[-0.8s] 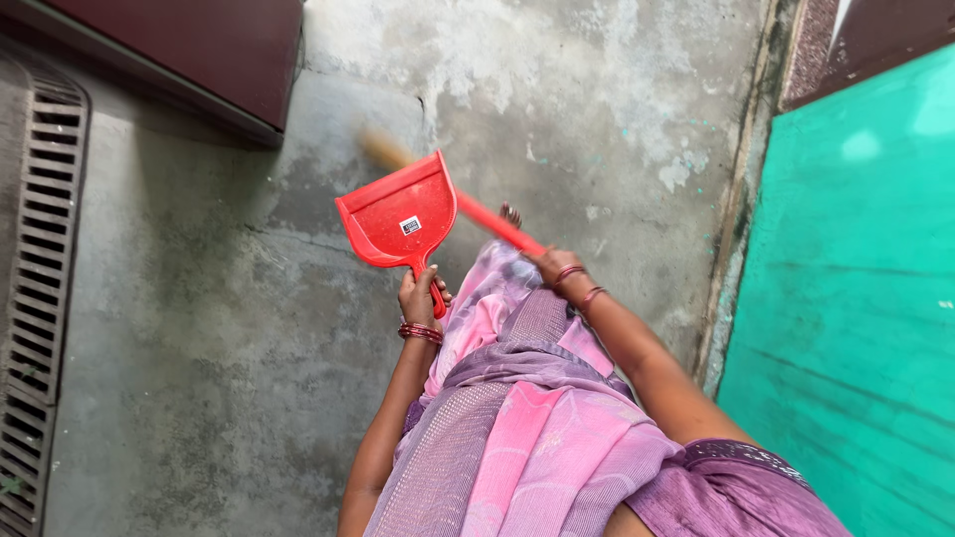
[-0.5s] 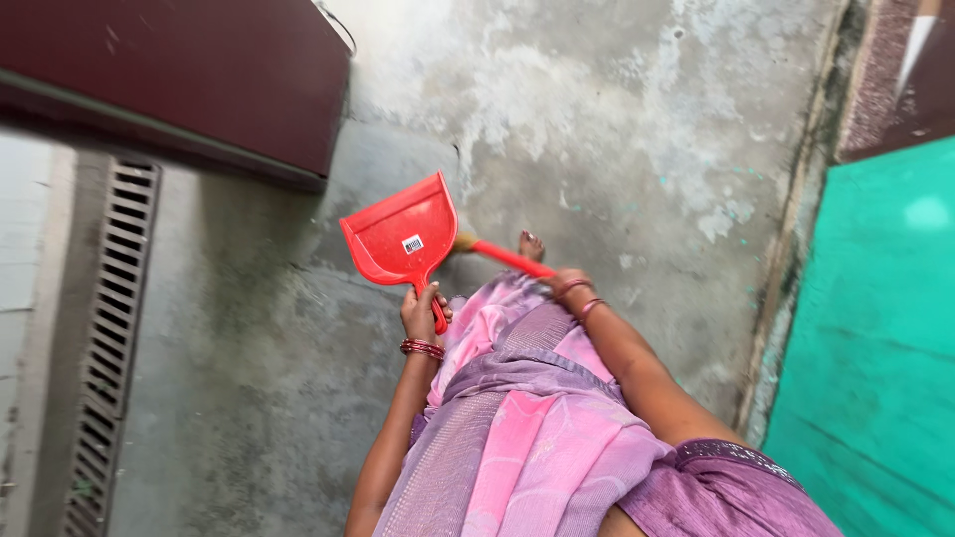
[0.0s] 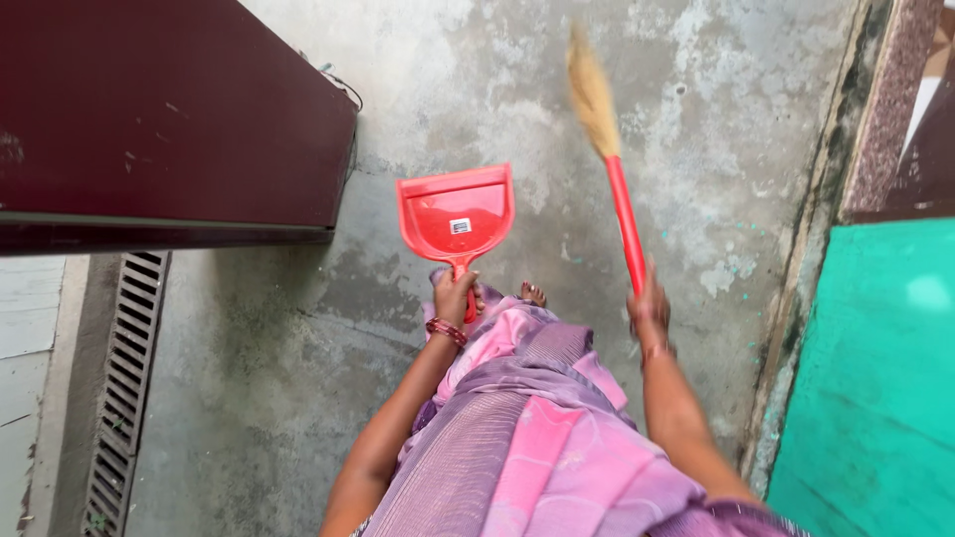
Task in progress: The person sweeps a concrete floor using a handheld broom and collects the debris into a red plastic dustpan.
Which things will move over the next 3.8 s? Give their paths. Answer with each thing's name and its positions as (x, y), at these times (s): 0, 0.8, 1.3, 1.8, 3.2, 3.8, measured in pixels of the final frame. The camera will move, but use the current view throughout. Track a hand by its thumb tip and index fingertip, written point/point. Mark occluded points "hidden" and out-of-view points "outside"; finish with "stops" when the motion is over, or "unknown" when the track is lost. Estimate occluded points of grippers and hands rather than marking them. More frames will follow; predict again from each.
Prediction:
red plastic dustpan: (457, 216) (458, 75) (446, 23) outside outside outside
grass broom with red handle: (613, 161) (576, 284) (607, 71) (655, 148) outside outside
left hand: (474, 272)/(471, 274) (464, 135)/(462, 134) (456, 85)/(452, 90) (501, 36)/(497, 41) outside outside
right hand: (631, 287)/(657, 247) (540, 305)/(537, 309) (527, 196)/(565, 180) (591, 168)/(595, 172) (744, 6)/outside outside

